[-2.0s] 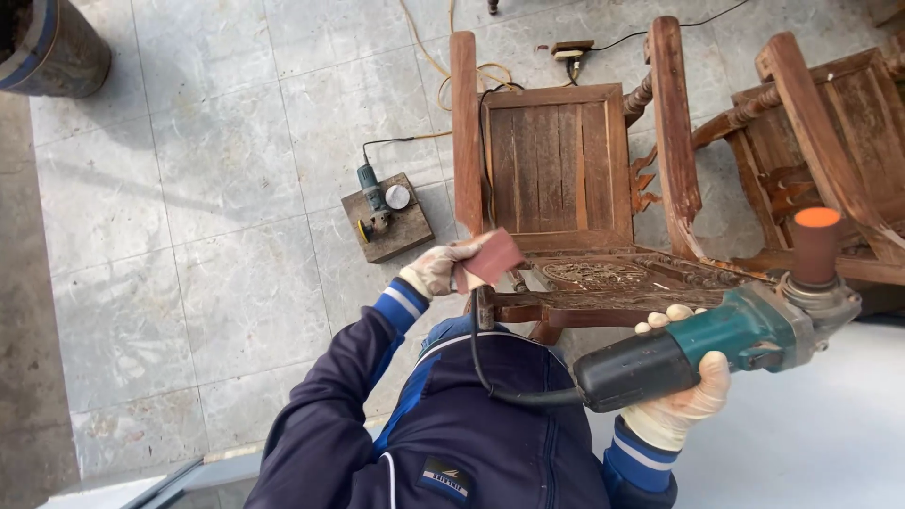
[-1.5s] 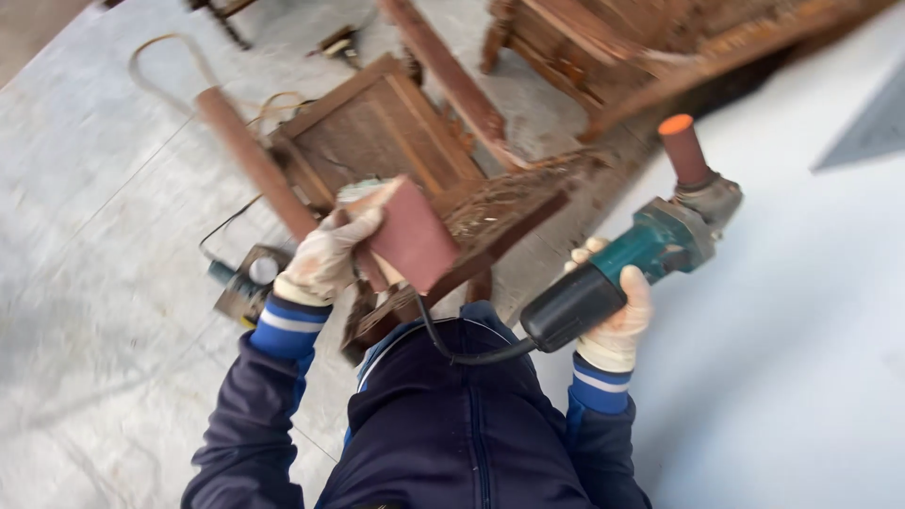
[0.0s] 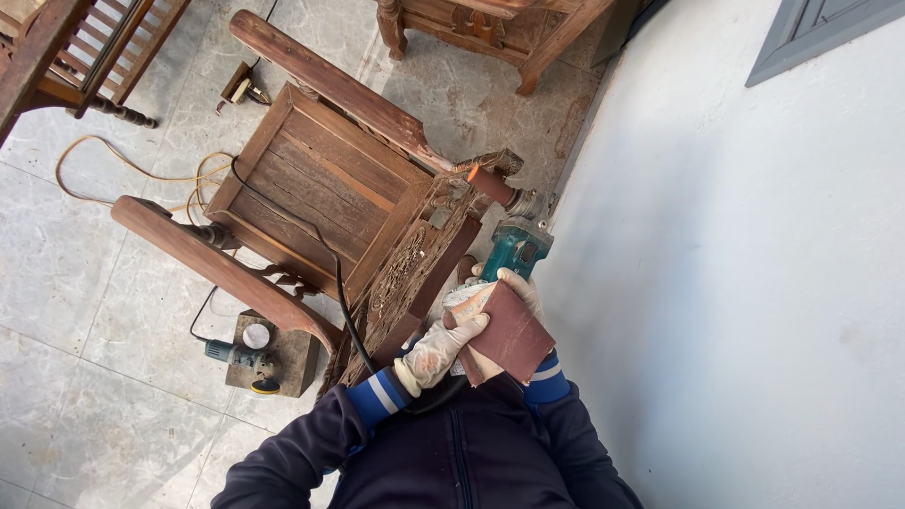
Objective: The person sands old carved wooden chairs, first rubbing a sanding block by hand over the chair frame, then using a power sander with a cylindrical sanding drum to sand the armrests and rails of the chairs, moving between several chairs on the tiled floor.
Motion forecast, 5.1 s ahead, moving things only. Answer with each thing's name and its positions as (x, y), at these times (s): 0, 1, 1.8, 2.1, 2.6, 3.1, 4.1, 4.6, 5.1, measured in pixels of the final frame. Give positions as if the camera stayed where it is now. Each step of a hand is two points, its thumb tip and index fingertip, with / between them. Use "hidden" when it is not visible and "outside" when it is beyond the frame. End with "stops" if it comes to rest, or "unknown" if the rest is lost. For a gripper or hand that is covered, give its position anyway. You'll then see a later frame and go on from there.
teal power sander with sanding drum: (513, 250) (506, 261) (510, 249) (514, 234) (497, 265) (516, 243) (500, 268) (517, 236) (514, 242)
folded red sandpaper bundle: (501, 334) (493, 341) (495, 329) (499, 310) (487, 344) (500, 319) (482, 343) (499, 311) (497, 318)
left hand: (481, 317)/(491, 308) (467, 323)/(481, 323) (471, 315)/(486, 307) (474, 302)/(489, 290) (459, 329)/(478, 328) (474, 308)/(490, 305) (458, 331)/(468, 345) (472, 300)/(490, 282) (470, 310)/(486, 307)
right hand: (506, 273)/(474, 274) (499, 281)/(468, 282) (498, 270)/(470, 274) (508, 256)/(475, 265) (496, 300)/(476, 289) (511, 268)/(480, 268) (492, 297)/(469, 290) (507, 257)/(482, 262) (503, 266)/(477, 270)

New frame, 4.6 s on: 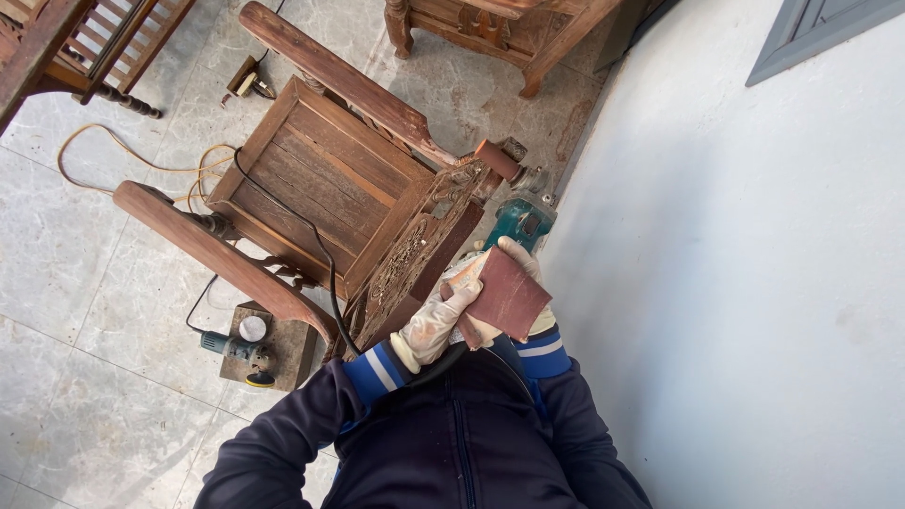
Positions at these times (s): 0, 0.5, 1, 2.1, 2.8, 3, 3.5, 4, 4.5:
teal power sander with sanding drum: (519, 223) (516, 229) (509, 245) (520, 228) (516, 238) (515, 230) (517, 226) (519, 223) (501, 257)
folded red sandpaper bundle: (499, 296) (497, 304) (490, 322) (499, 301) (492, 309) (493, 302) (496, 298) (500, 294) (483, 331)
left hand: (473, 283)/(491, 269) (471, 294)/(486, 294) (461, 307)/(480, 307) (473, 290)/(489, 286) (468, 299)/(485, 294) (465, 286)/(481, 279) (468, 289)/(485, 276) (471, 283)/(485, 278) (455, 318)/(469, 311)
right hand: (508, 244)/(484, 248) (505, 252)/(478, 256) (497, 267)/(470, 268) (507, 251)/(481, 254) (505, 259)/(476, 260) (505, 252)/(479, 256) (505, 249)/(482, 251) (515, 254)/(498, 244) (490, 279)/(466, 283)

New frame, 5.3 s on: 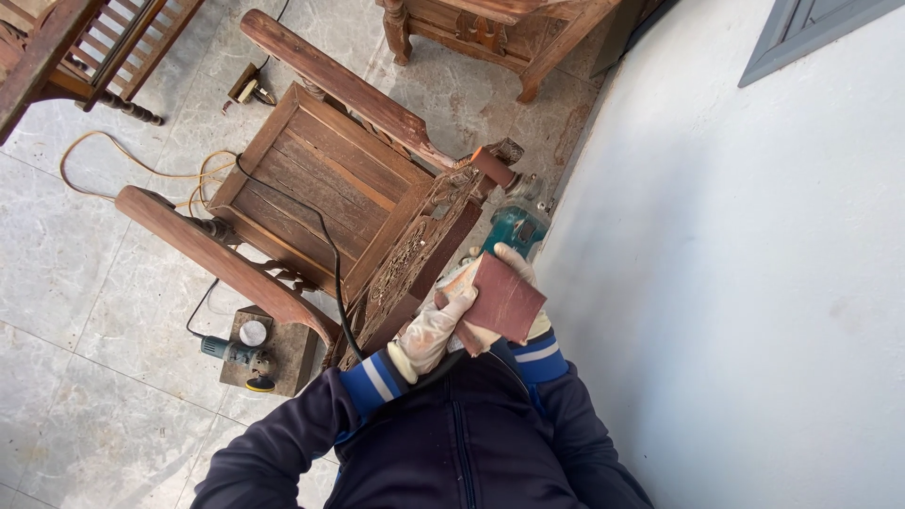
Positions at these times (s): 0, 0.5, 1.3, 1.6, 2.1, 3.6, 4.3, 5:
teal power sander with sanding drum: (515, 229) (519, 236) outside outside outside (483, 107) (482, 109) (482, 94)
folded red sandpaper bundle: (493, 303) (495, 324) (317, 299) (418, 297) (566, 189) (499, 38) (497, 37) (518, 12)
left hand: (470, 291)/(488, 285) (462, 313)/(483, 287) (291, 314)/(273, 308) (415, 323)/(392, 336) (579, 196)/(540, 212) (525, 64)/(488, 74) (526, 64)/(485, 69) (545, 42)/(501, 50)
right hand: (504, 250)/(479, 254) (512, 263)/(479, 256) outside outside outside/(415, 4) (500, 90)/(492, 111) (501, 90)/(490, 110) (505, 76)/(495, 94)

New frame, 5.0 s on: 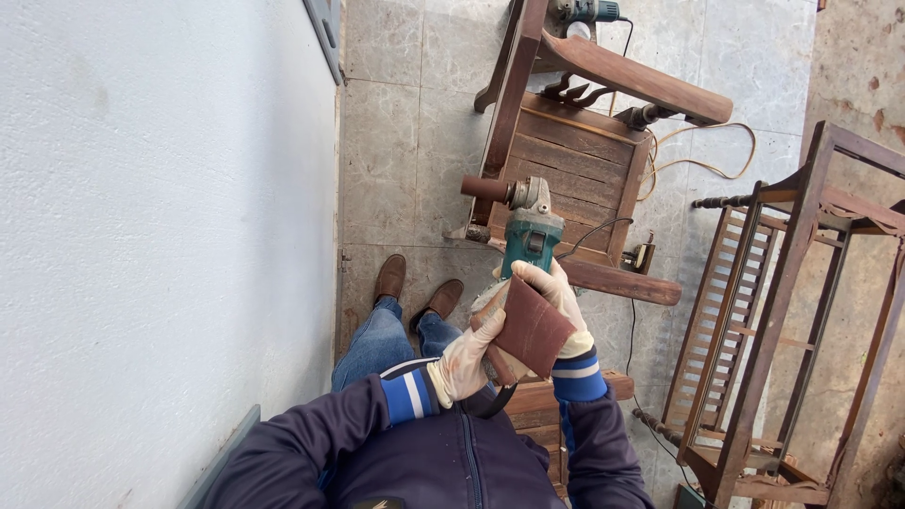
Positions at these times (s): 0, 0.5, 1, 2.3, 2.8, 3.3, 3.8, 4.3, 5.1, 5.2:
folded red sandpaper bundle: (526, 328) (523, 316) (518, 314) (520, 310) (516, 340) (526, 327) (521, 309) (521, 325) (517, 317) (514, 315)
left hand: (494, 311)/(519, 299) (491, 305)/(514, 292) (485, 301)/(514, 293) (492, 292)/(510, 280) (487, 325)/(511, 308) (495, 311)/(516, 295) (492, 301)/(513, 290) (490, 310)/(512, 295) (489, 302)/(510, 284) (487, 297)/(509, 286)
right hand: (519, 265)/(513, 255) (516, 255)/(511, 245) (514, 253)/(510, 243) (515, 249)/(507, 233) (512, 276)/(503, 252) (523, 268)/(513, 253) (516, 248)/(509, 232) (514, 261)/(508, 244) (517, 255)/(513, 238) (515, 252)/(509, 233)

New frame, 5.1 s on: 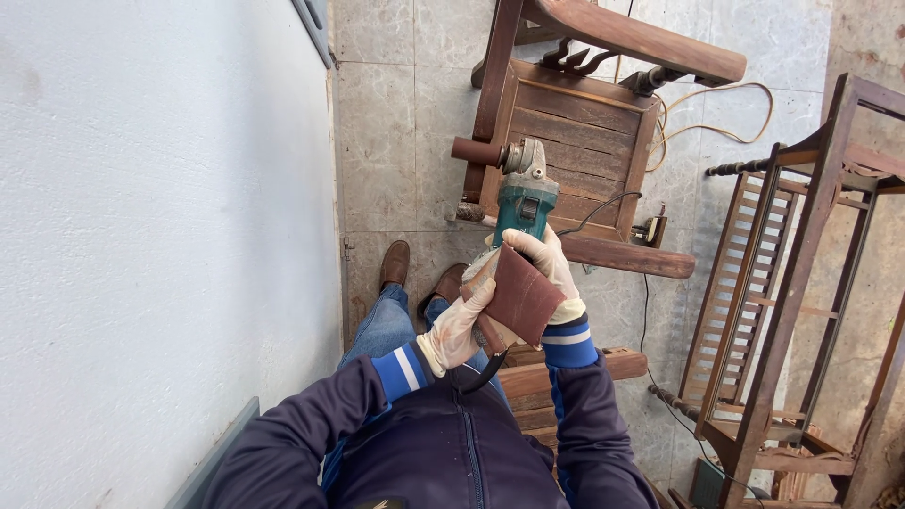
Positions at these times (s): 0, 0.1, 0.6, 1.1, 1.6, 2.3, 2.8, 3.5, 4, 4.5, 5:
teal power sander with sanding drum: (525, 209) (523, 206) (517, 204) (518, 206) (517, 232) (517, 210) (516, 212) (525, 213) (521, 204) (518, 240) (523, 214)
folded red sandpaper bundle: (515, 297) (512, 295) (511, 292) (509, 294) (509, 322) (505, 300) (506, 304) (516, 303) (514, 290) (517, 334) (513, 302)
left hand: (483, 283)/(506, 263) (481, 277)/(506, 265) (482, 275)/(503, 259) (477, 277)/(502, 261) (477, 303)/(501, 280) (471, 283)/(501, 268) (473, 288)/(501, 277) (485, 285)/(509, 267) (482, 275)/(504, 257) (482, 315)/(502, 297) (483, 287)/(507, 270)
right hand: (512, 232)/(507, 215) (508, 229)/(503, 210) (506, 226)/(501, 209) (503, 230)/(501, 209) (504, 256)/(499, 234) (501, 235)/(502, 219) (500, 237)/(498, 217) (511, 238)/(506, 219) (507, 226)/(504, 207) (507, 268)/(500, 248) (508, 237)/(503, 214)

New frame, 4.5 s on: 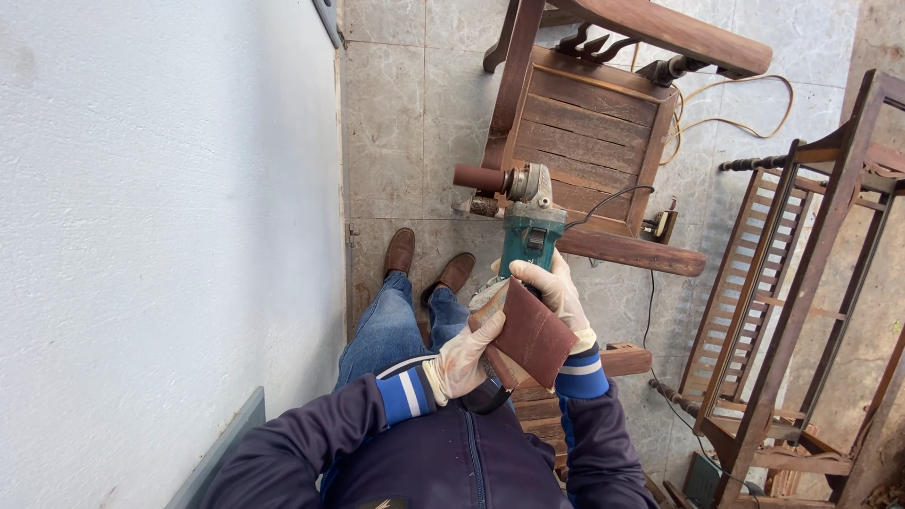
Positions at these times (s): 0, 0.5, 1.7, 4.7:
teal power sander with sanding drum: (532, 238) (538, 211) (532, 241) outside
folded red sandpaper bundle: (526, 334) (523, 301) (521, 333) (630, 241)
left hand: (492, 313)/(511, 294) (494, 285)/(519, 267) (496, 316)/(522, 302) (632, 231)/(621, 226)
right hand: (520, 267)/(512, 245) (522, 234)/(517, 210) (517, 267)/(515, 248) outside

